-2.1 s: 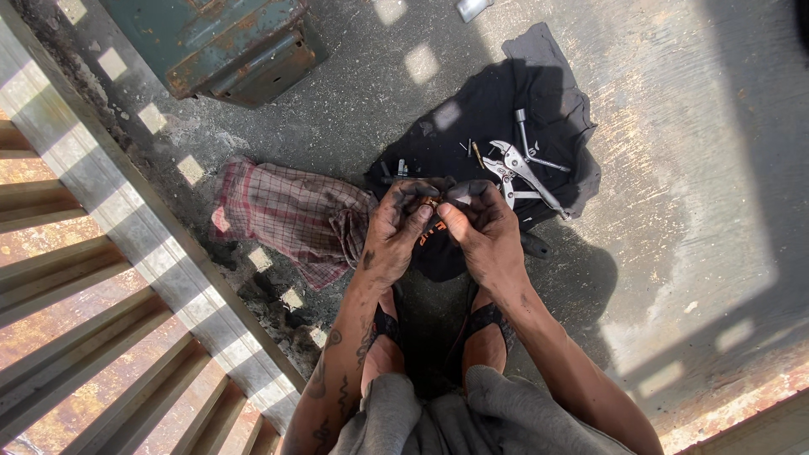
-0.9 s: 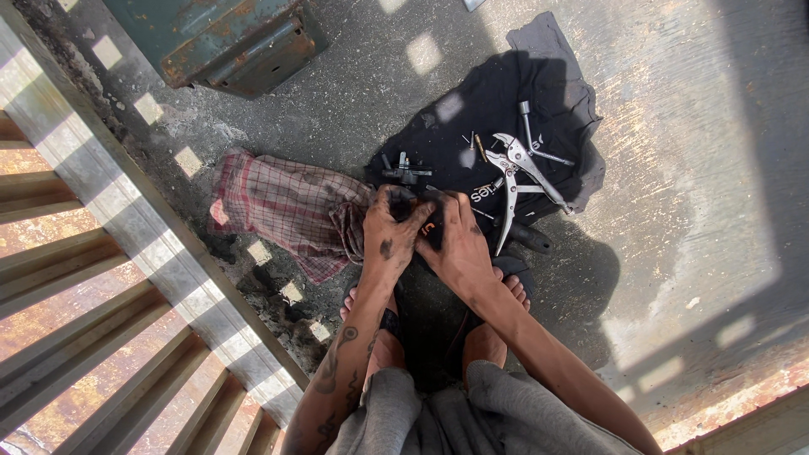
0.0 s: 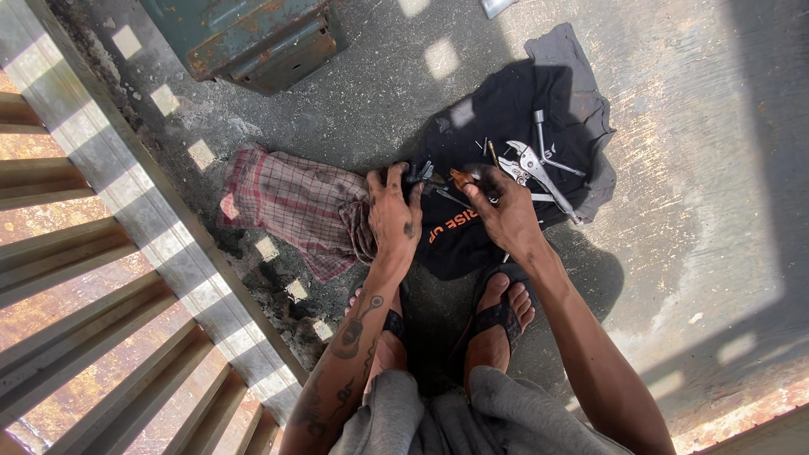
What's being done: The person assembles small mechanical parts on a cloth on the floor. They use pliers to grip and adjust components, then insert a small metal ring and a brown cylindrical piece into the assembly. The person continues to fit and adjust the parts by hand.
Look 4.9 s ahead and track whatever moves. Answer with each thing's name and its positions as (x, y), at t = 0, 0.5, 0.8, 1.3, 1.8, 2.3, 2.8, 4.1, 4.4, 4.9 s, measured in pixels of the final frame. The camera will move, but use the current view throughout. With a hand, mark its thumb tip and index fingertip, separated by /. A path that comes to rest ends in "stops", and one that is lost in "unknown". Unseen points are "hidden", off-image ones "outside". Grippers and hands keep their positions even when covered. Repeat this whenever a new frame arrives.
dark metal carburetor body: (418, 176) (426, 183) (426, 186) (427, 196) (430, 192) (431, 190) (430, 191) (420, 199) (414, 193) (412, 193)
brown cylindrical plastic float: (460, 179) (456, 180) (461, 184) (456, 192) (461, 195) (463, 194) (462, 194) (441, 207) stops
left hand: (422, 181)/(402, 163) (431, 186)/(418, 166) (419, 187)/(412, 174) (417, 185)/(421, 172) (423, 187)/(422, 171) (420, 187)/(418, 170) (420, 187)/(420, 171) (406, 181)/(422, 173) (422, 193)/(417, 171) (431, 201)/(420, 173)
right hand: (461, 184)/(466, 178) (456, 182)/(460, 181) (461, 188)/(464, 182) (453, 202)/(458, 183) (464, 207)/(468, 182) (466, 207)/(470, 180) (465, 208)/(468, 184) (440, 215)/(443, 190) (441, 211)/(444, 185) (447, 208)/(442, 184)

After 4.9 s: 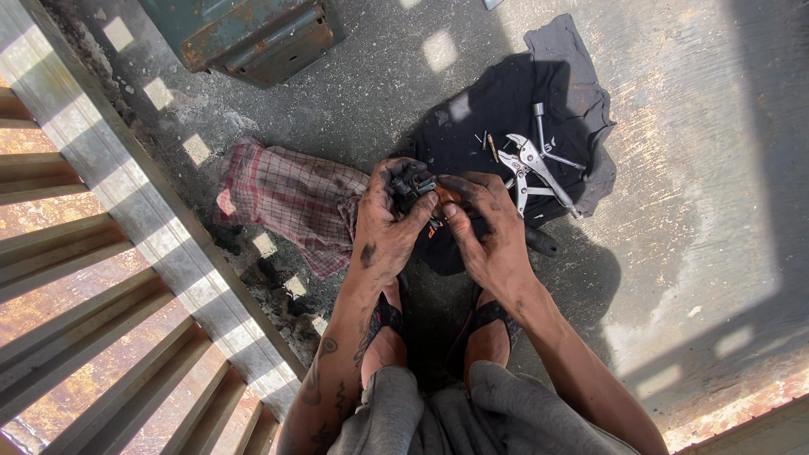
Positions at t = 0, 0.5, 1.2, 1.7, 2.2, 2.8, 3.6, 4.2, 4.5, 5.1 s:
dark metal carburetor body: (413, 186) (414, 189) (414, 191) (413, 191) (412, 191) (410, 191) (392, 200) (398, 196) (406, 193) (412, 197)
brown cylindrical plastic float: (445, 197) (448, 194) (445, 193) (446, 196) (447, 200) (446, 201) (418, 206) (426, 201) (434, 199) (436, 205)
left hand: (430, 195)/(419, 167) (436, 194)/(420, 167) (442, 195)/(422, 168) (433, 193)/(419, 168) (435, 198)/(427, 181) (435, 200)/(427, 184) (405, 200)/(397, 190) (413, 196)/(404, 185) (421, 195)/(416, 184) (430, 203)/(423, 183)
right hand: (447, 202)/(442, 178) (448, 203)/(452, 184) (447, 203)/(448, 186) (446, 203)/(446, 187) (451, 208)/(455, 191) (451, 209)/(453, 190) (476, 144)/(487, 139) (459, 176)/(464, 169) (449, 205)/(452, 189) (452, 213)/(437, 191)

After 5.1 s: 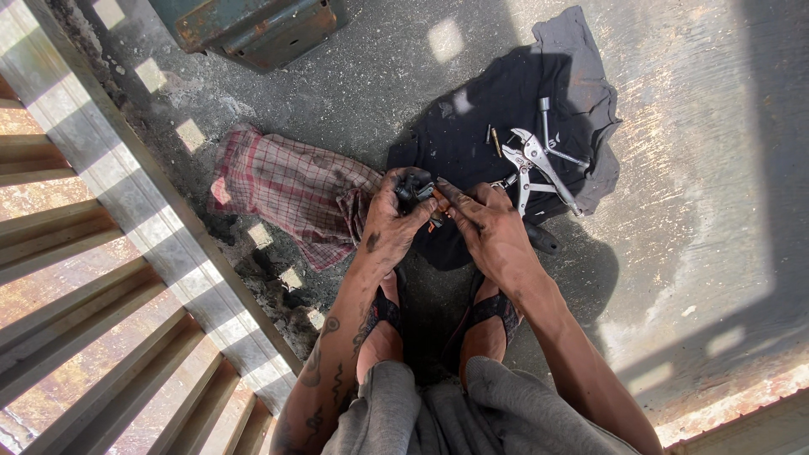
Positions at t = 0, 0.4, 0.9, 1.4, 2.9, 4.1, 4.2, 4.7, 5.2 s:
brown cylindrical plastic float: (440, 200) (440, 196) (441, 192) (450, 197) (449, 201) (451, 204) (454, 206) (452, 198) (457, 194)
left hand: (433, 198)/(426, 177) (443, 207)/(433, 183) (434, 191)/(422, 178) (443, 195)/(437, 179) (434, 198)/(435, 180) (444, 216)/(430, 190) (446, 219)/(434, 192) (448, 209)/(431, 184) (451, 199)/(438, 180)
right hand: (456, 209)/(441, 186) (458, 212)/(440, 195) (452, 215)/(454, 169) (456, 210)/(450, 184) (460, 202)/(446, 197) (466, 186)/(468, 177) (470, 186)/(473, 177) (472, 183)/(479, 169) (470, 175)/(473, 164)

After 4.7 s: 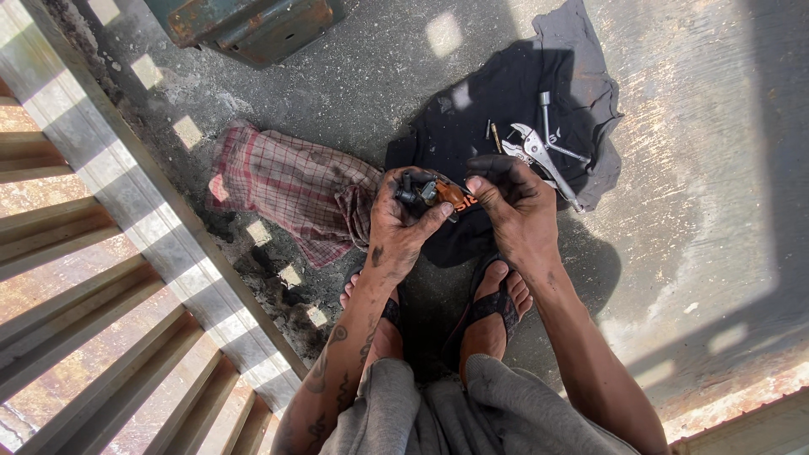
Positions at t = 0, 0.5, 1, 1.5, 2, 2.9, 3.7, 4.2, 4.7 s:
left hand: (445, 204)/(428, 180) (448, 194)/(435, 175) (450, 193)/(440, 177) (449, 189)/(438, 175) (448, 190)/(439, 180) (446, 191)/(437, 180) (436, 189)/(426, 179) stops
right hand: (469, 177)/(477, 164) (467, 170)/(470, 158) (476, 161)/(483, 142) (478, 167)/(480, 157) (476, 163)/(476, 148) (471, 163)/(472, 148) (437, 183)/(430, 178) (435, 184)/(430, 171) (435, 188)/(425, 181)

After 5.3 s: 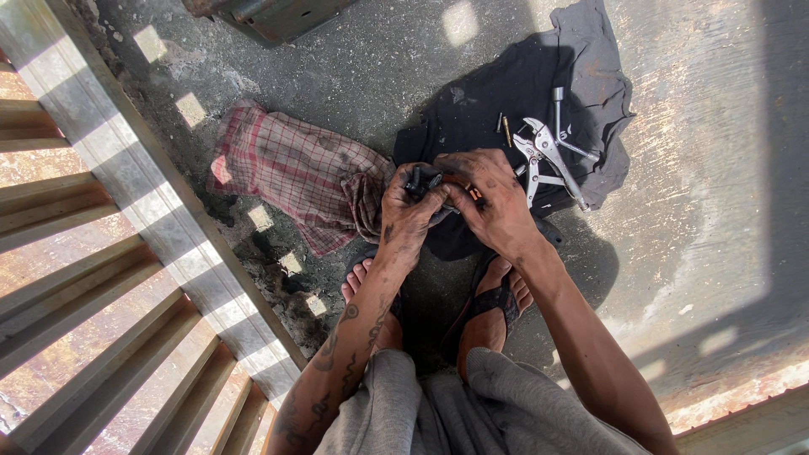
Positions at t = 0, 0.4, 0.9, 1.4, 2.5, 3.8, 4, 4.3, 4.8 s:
dark metal carburetor body: (422, 183) (426, 183) (429, 185) (432, 188) (449, 204) (448, 203) (449, 202) (448, 199) (441, 201)
brown cylindrical plastic float: hidden (463, 181) (464, 184) (469, 190) (482, 197) (484, 198) (485, 197) (483, 195) (478, 202)
left hand: (443, 182)/(435, 174) (448, 180)/(440, 168) (434, 179)/(437, 170) (453, 198)/(448, 168) (468, 217)/(464, 179) (467, 213)/(462, 180) (468, 212)/(463, 180) (468, 214)/(464, 175) (457, 210)/(454, 178)
right hand: (444, 181)/(441, 161) (456, 194)/(462, 169) (461, 196)/(468, 173) (466, 202)/(470, 181) (479, 211)/(482, 183) (481, 210)/(482, 182) (482, 209)/(483, 181) (480, 208)/(485, 178) (474, 214)/(479, 182)

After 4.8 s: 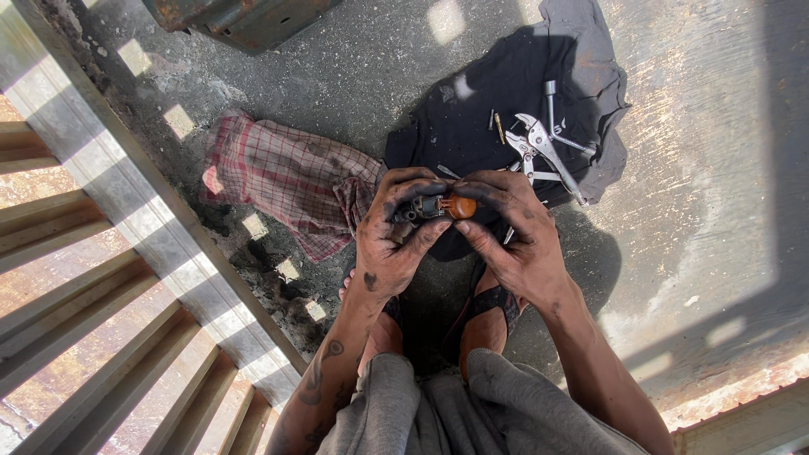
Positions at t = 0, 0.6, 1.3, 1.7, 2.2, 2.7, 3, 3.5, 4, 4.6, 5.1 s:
dark metal carburetor body: (423, 209) (418, 200) (420, 194) (431, 192) (426, 191) (415, 196) (419, 199) stops
brown cylindrical plastic float: (461, 207) (461, 200) (444, 186) (444, 162) (447, 167) (438, 196) (446, 205) (457, 212) (449, 198) (455, 204) (453, 209)
left hand: (441, 217)/(436, 184) (434, 204)/(435, 180) (410, 186)/(426, 168) (410, 187)/(415, 164) (410, 191)/(423, 146) (401, 194)/(405, 159) (416, 213)/(418, 162) (415, 210)/(432, 182) (409, 195)/(426, 168) (408, 202)/(418, 169) (409, 204)/(427, 173)
right hand: (458, 220)/(461, 187) (459, 215)/(460, 183) (446, 205)/(468, 147) (444, 201)/(457, 169) (448, 208)/(444, 198) (440, 219)/(468, 185) (433, 220)/(455, 172) (442, 222)/(450, 177) (434, 220)/(448, 178) (448, 219)/(460, 168) (451, 229)/(459, 184)

